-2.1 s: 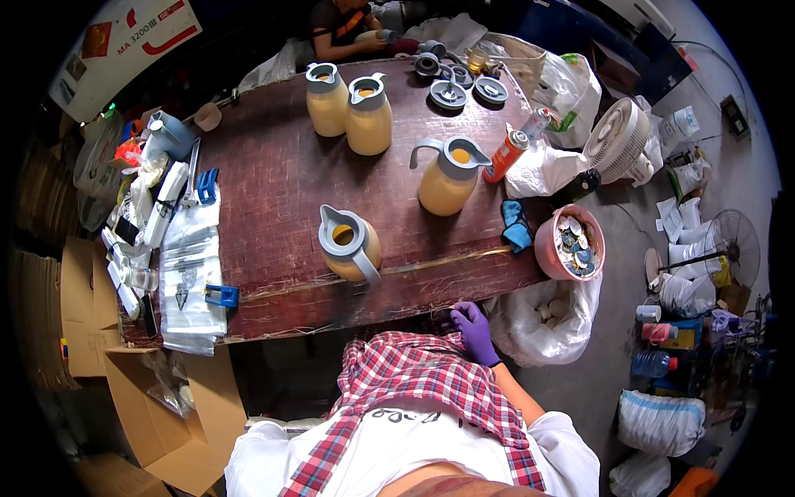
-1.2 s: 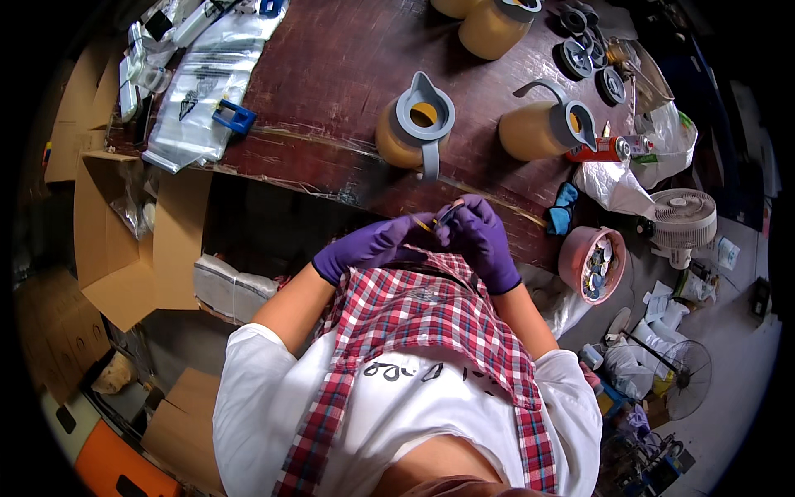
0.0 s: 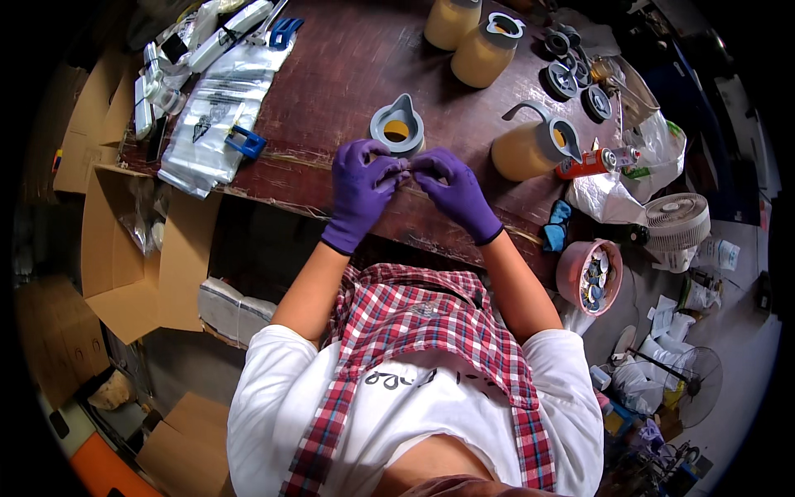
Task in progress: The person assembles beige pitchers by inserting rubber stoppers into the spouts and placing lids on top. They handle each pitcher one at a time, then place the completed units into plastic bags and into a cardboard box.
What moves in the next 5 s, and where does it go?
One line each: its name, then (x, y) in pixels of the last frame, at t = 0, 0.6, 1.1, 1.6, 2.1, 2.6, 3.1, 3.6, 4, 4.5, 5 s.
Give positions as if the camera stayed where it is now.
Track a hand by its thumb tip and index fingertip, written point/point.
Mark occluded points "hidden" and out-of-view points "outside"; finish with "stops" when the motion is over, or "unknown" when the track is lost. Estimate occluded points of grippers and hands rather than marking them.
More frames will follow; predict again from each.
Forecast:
beige pitcher with gray handle: (395, 134) (392, 153) (360, 157) (402, 158) stops
beige pitcher with gray handle: (532, 148) (532, 148) (532, 148) (532, 148) (533, 163) (558, 191) stops
round tag with gold string: (407, 166) (345, 132) hidden hidden hidden hidden hidden hidden hidden hidden hidden
round tag with gold string: hidden hidden hidden hidden (582, 252) (513, 264) (524, 227) (537, 199) hidden hidden hidden
white plastic bag of lids: (575, 317) (575, 317) (575, 317) (575, 317) (575, 317) (575, 317) (575, 317) (575, 317) (575, 317) (575, 317) (545, 336)
left hand: (403, 176)/(399, 165) (329, 141)/(357, 125) (294, 173)/(293, 161) (451, 240)/(453, 229) (496, 140)/(504, 124) (501, 249)/(502, 256) (499, 182)/(505, 189) (520, 198)/(531, 181) (531, 189)/(551, 189) (500, 94)/(504, 85) (437, 157)/(443, 118)
right hand: (419, 174)/(416, 162) (403, 169)/(398, 160) (499, 228)/(500, 213) (611, 269)/(613, 265) (590, 262)/(584, 250) (525, 265)/(519, 257) (524, 235)/(525, 226) (550, 206)/(556, 197) (543, 204)/(554, 195) (536, 254)/(541, 244) (530, 356)/(532, 356)

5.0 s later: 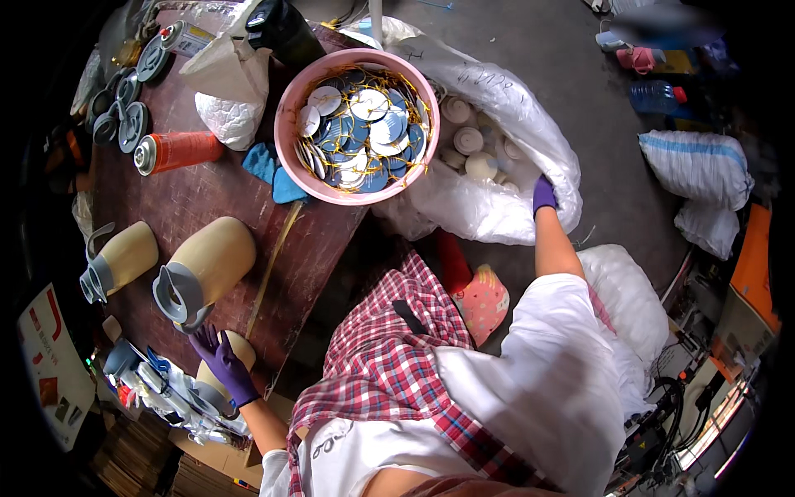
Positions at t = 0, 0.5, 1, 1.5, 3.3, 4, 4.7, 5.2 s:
beige pitcher with gray handle: (207, 267) (204, 265) (277, 388) (274, 368) (200, 369) (199, 348) stops
beige stopper lid: hidden (472, 169) (287, 413) (262, 393) (188, 400) hidden hidden hidden
white plastic bag of lids: (484, 149) (473, 151) (473, 151) (473, 151) (473, 151) (473, 131) (530, 178) (515, 174)
left hand: (220, 341)/(193, 328) (206, 314)/(196, 306) (242, 351)/(225, 335) (245, 354)/(230, 341) (228, 368)/(225, 371) (345, 279)/(345, 269) (478, 145)/(467, 109) (461, 166)/(445, 128)
right hand: (507, 167)/(511, 160) (463, 175)/(475, 155) (318, 340)/(287, 280) (274, 366)/(243, 334) (392, 170)/(376, 162) (499, 93)/(503, 81) (614, 193)/(614, 186) (583, 126)/(588, 111)

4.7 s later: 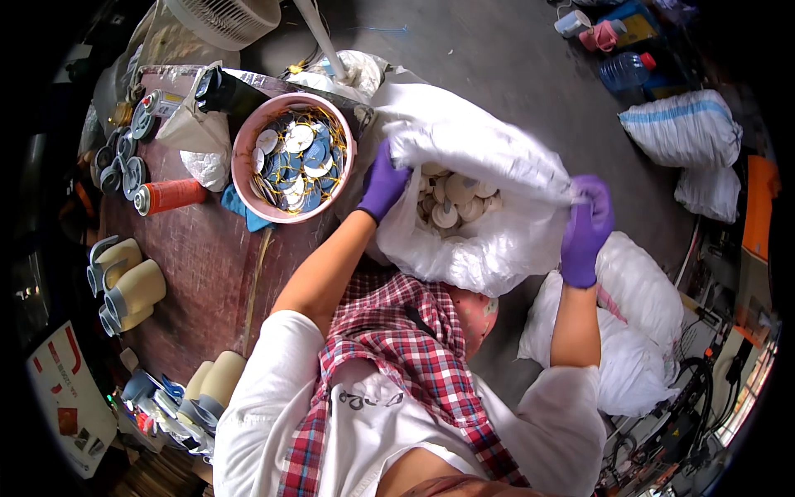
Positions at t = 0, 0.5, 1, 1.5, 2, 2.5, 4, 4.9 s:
beige pitcher with gray handle: (219, 383) (219, 383) (219, 383) (219, 383) (228, 393) (270, 439) (249, 439) (250, 446)
beige stopper lid: hidden hidden hidden hidden (205, 477) outside outside outside
white plastic bag of lids: (466, 193) (436, 194) (427, 183) (384, 230) stops
left hand: (414, 168)/(394, 132) (386, 197)/(365, 160) (383, 210)/(369, 195) (302, 387)/(285, 390) (240, 413)/(234, 415) (234, 448)/(239, 435) (231, 439)/(228, 430) (238, 428)/(233, 418)
right hand: (575, 186)/(573, 178) (513, 114)/(515, 94) (445, 208)/(449, 193) (445, 186)/(452, 168) (255, 395)/(225, 353) (260, 469)/(234, 469) (209, 443)/(196, 435) (225, 422)/(209, 421)

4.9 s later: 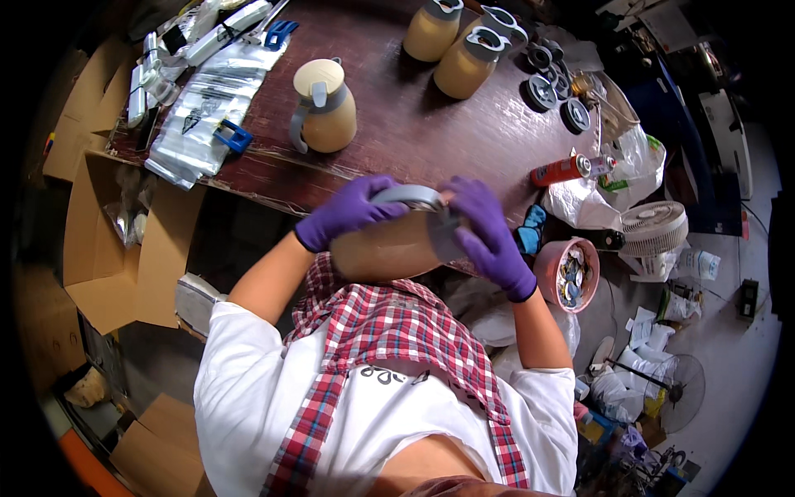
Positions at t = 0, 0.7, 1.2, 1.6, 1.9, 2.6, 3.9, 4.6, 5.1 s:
beige pitcher with gray handle: (391, 241) (380, 227) (365, 182) (322, 144) (298, 125) stops
beige pitcher with gray handle: (467, 66) (467, 66) (467, 66) (471, 68) (464, 92) (387, 205) (505, 291) (471, 235) (448, 221)
beige stopper lid: (457, 224) (437, 196) (396, 130) (315, 112) (285, 95) (279, 99) stops
beige stopper lid: hidden hidden hidden hidden hidden hidden (568, 355) (535, 282) (513, 247)
left hand: (406, 218)/(408, 206) (388, 249)/(390, 231) (368, 218)/(356, 203) (322, 190)/(308, 173) (293, 184)/(278, 173) (391, 170)/(396, 157) (530, 269)/(534, 243) (511, 286)/(534, 272) (478, 244)/(496, 223)
right hand: (463, 228)/(455, 193) (453, 182)/(437, 176) (442, 135)/(435, 128) (485, 58)/(499, 40) (485, 80)/(481, 74) (505, 318)/(506, 308) (557, 365)/(571, 337) (551, 269)/(534, 253) (518, 229)/(516, 211)

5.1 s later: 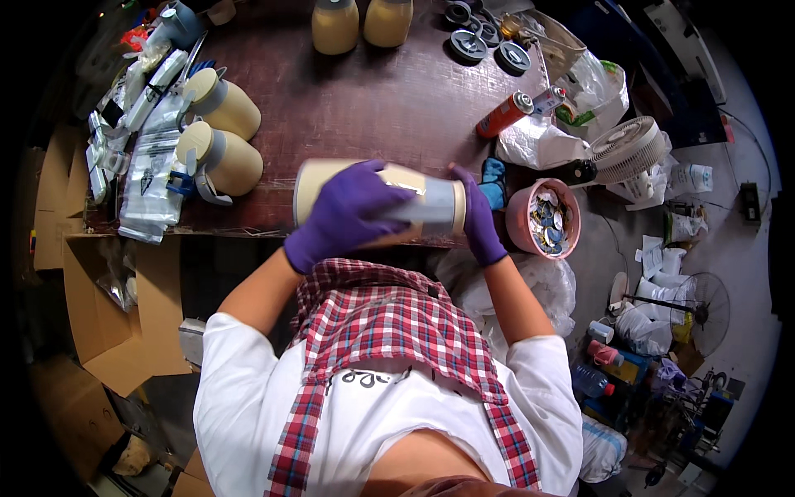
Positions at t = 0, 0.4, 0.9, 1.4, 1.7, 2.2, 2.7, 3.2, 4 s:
beige pitcher with gray handle: (376, 201) (367, 252) (349, 167) (333, 157) stops
round tag with gold string: hidden hidden hidden (575, 232) (588, 214) (411, 223) (382, 201) (347, 175) hidden
beige stopper lid: (458, 206) (431, 230) (366, 118) (327, 136) stops
left hand: (397, 215)/(408, 188) (339, 201)/(341, 185) (319, 199)/(315, 185) (321, 225)/(312, 214) (383, 253)/(386, 243) (380, 221)/(402, 225) (323, 214)/(332, 213) (306, 192)/(312, 179) (306, 195)/(305, 185)
right hand: (455, 187)/(448, 169) (448, 223)/(433, 207) (552, 220)/(557, 214) (575, 230)/(575, 232) (591, 223)/(594, 222) (420, 219)/(418, 213) (387, 204)/(388, 196) (363, 182)/(354, 165) (305, 190)/(320, 184)

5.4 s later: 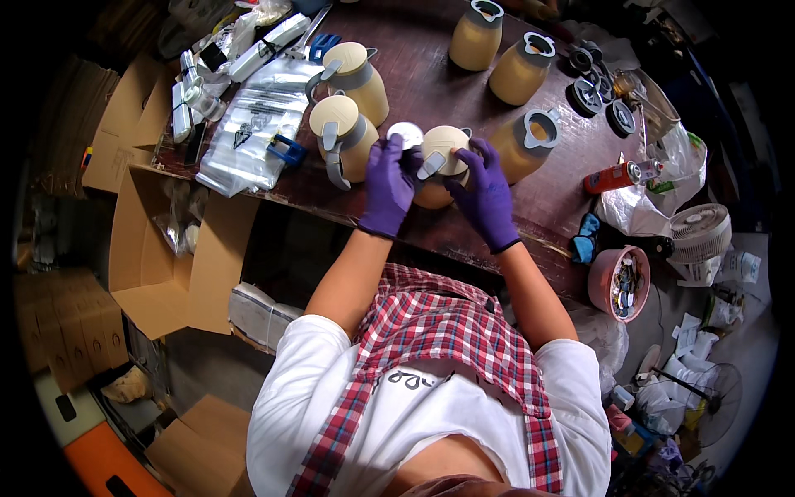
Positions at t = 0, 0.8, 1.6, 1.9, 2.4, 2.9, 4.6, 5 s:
beige pitcher with gray handle: (439, 170) (427, 179) (387, 142) stops
beige pitcher with gray handle: (522, 147) (522, 147) (522, 147) (535, 140) (501, 185) (534, 206) stops
round tag with gold string: (404, 135) (387, 195) hidden hidden hidden hidden hidden hidden
beige stopper lid: (446, 149) (432, 161) (385, 122) (387, 110) stops
left hand: (397, 137)/(404, 135) (384, 175)/(386, 173) (348, 216)/(344, 205) (392, 235)/(397, 227) (477, 149)/(497, 137) (463, 236)/(456, 210) (533, 293)/(540, 287) (532, 285)/(537, 278)
right hand: (453, 184)/(461, 151) (447, 206)/(465, 169) (394, 183)/(417, 148) (496, 133)/(516, 108) (574, 253)/(584, 233) (633, 286)/(633, 286) (630, 296)/(632, 293) (630, 276)/(632, 274)

